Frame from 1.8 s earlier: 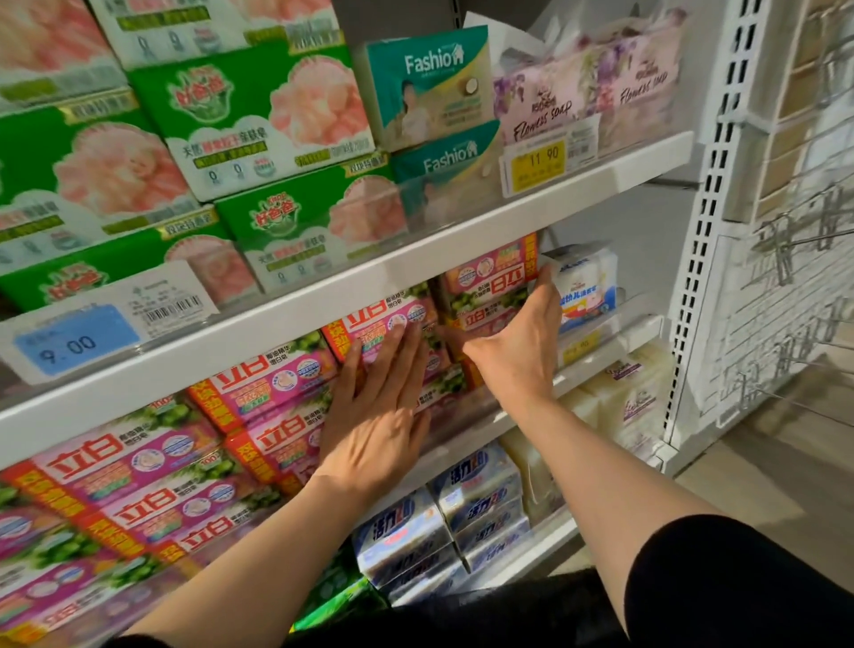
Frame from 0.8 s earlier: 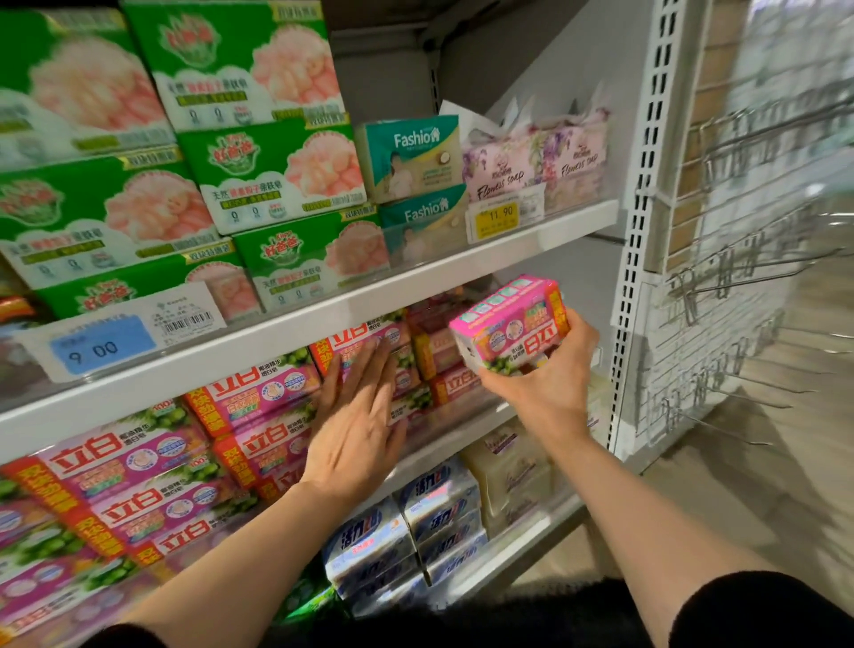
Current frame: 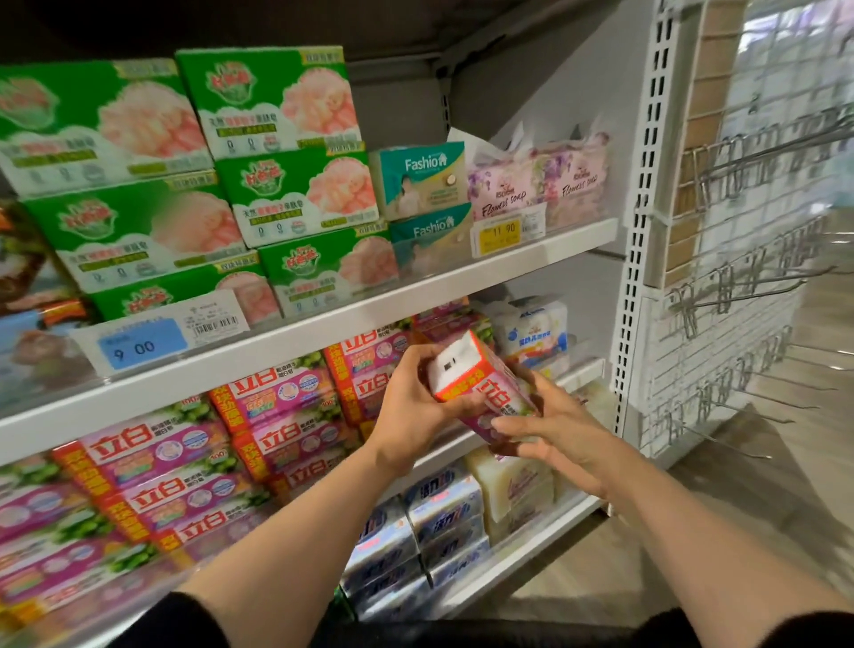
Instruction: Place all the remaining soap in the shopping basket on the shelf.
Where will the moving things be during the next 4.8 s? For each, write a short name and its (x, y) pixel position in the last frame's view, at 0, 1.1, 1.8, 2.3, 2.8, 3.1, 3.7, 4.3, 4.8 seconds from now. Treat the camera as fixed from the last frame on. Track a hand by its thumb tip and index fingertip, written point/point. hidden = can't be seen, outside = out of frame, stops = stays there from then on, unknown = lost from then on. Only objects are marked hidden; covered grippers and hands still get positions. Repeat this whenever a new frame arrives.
pink soap pack: (480, 386) (463, 321) (452, 319) (454, 318) stops
left hand: (485, 403)/(449, 357) (423, 443)/(419, 393) (425, 443)/(419, 393) (425, 444)/(419, 395) (424, 443)/(418, 394) (424, 443)/(419, 394) (331, 514)/(323, 440) (326, 520)/(318, 453) (214, 588)/(207, 503)
right hand: (490, 437)/(499, 364) (464, 335)/(512, 292) (456, 314)/(478, 302) (448, 352)/(491, 313) (423, 374)/(489, 317) (429, 376)/(493, 313) (378, 442)/(420, 404) (368, 437)/(416, 406) (350, 447)/(403, 410)

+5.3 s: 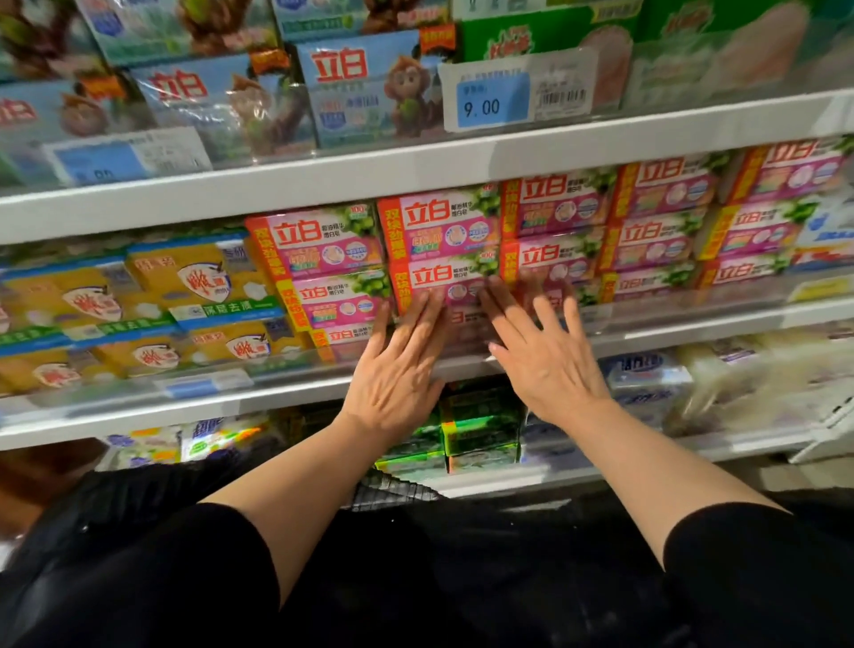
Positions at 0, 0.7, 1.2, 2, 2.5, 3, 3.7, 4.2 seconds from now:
left hand: (441, 380)/(447, 306) (541, 477)/(519, 404) (546, 457)/(519, 392) (552, 473)/(554, 403) (574, 483)/(594, 419) (674, 426)/(691, 357) (663, 422)/(677, 356) (661, 419)/(677, 355)
right hand: (497, 343)/(496, 299) (633, 457)/(705, 433) (619, 416)/(676, 376) (589, 438)/(637, 392) (680, 419)/(740, 409) (698, 378)/(801, 363) (688, 408)/(689, 407) (713, 380)/(746, 349)

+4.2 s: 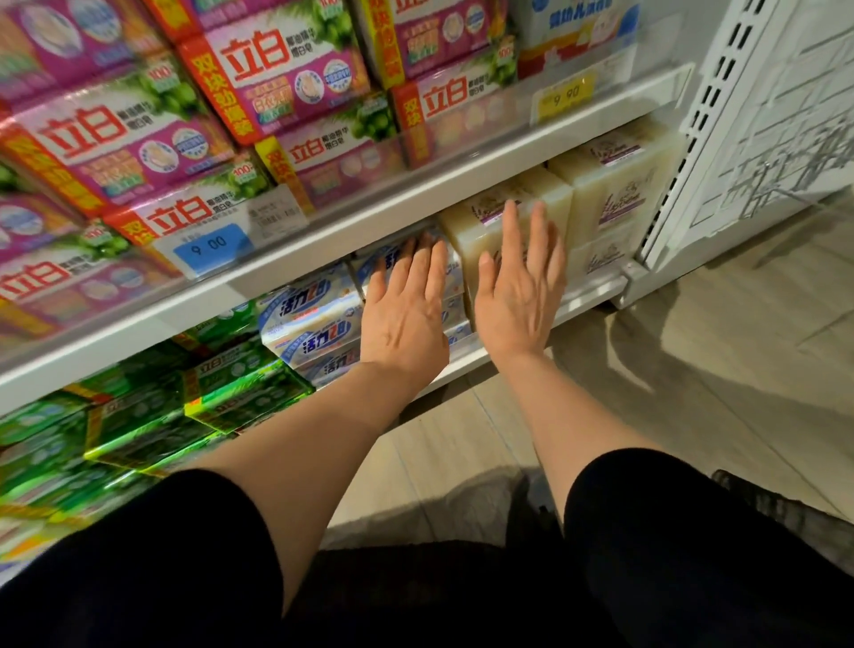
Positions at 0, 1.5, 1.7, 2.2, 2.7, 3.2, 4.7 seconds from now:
left hand: (444, 316)/(437, 233) (167, 549)/(123, 487) (128, 551)/(67, 496) (7, 618)/outside outside outside outside
right hand: (487, 253)/(515, 203) (169, 450)/(164, 406) (153, 451)/(159, 410) (31, 499)/(48, 457) (37, 544)/(2, 474) outside outside

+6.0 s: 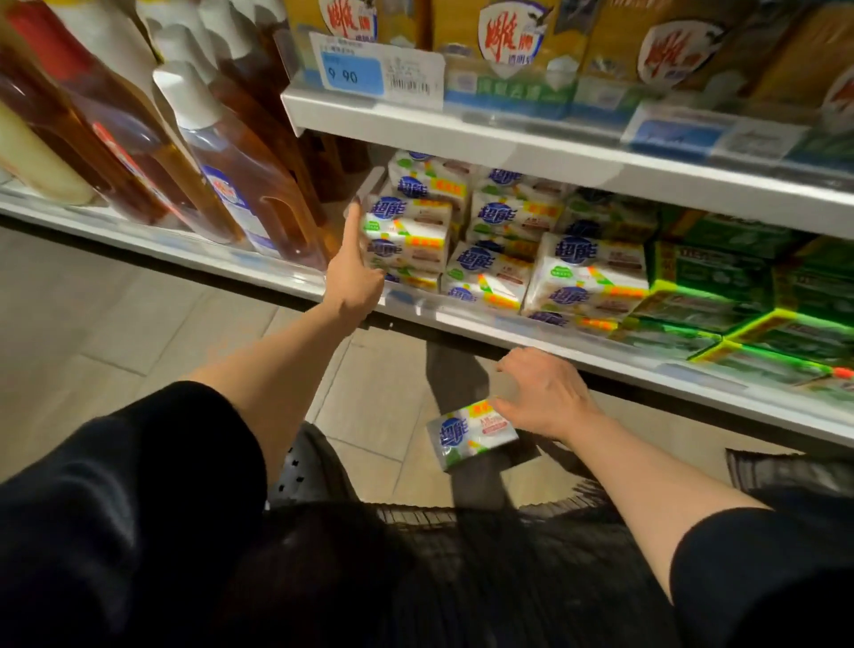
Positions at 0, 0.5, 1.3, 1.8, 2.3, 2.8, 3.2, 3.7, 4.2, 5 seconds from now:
white soap pack with blue logo: (474, 433) (472, 411) (500, 237) (488, 241) (493, 249) stops
left hand: (391, 269)/(358, 208) (390, 318)/(372, 252) (405, 273)/(413, 222) (411, 277)/(408, 218) (452, 312)/(474, 243) (462, 310)/(485, 240) (472, 307)/(487, 235) (475, 315)/(495, 238) (570, 338)/(620, 269) (696, 330)/(711, 278)
right hand: (491, 400)/(496, 369) (488, 430)/(485, 371) (509, 269)/(550, 225) (496, 257)/(530, 263) (613, 331)/(666, 295) (598, 289)/(628, 257) (580, 297)/(612, 251) (589, 303)/(613, 264) (692, 339)/(738, 293) (803, 368)/outside

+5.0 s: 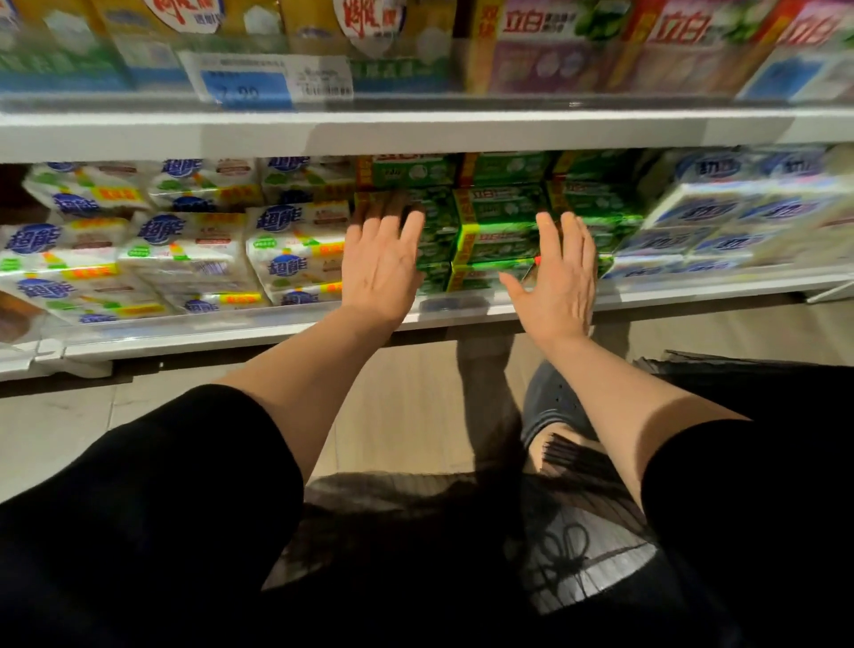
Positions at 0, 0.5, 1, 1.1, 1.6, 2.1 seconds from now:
left hand: (422, 265)/(413, 216) (431, 238)/(408, 191) (503, 280)/(505, 206) (499, 281)/(505, 207) (455, 265)/(436, 207) (297, 297)/(271, 226)
right hand: (507, 269)/(547, 212) (559, 262)/(605, 205) (583, 260)/(594, 214) (586, 263)/(594, 215) (493, 279)/(499, 214) (340, 299)/(311, 230)

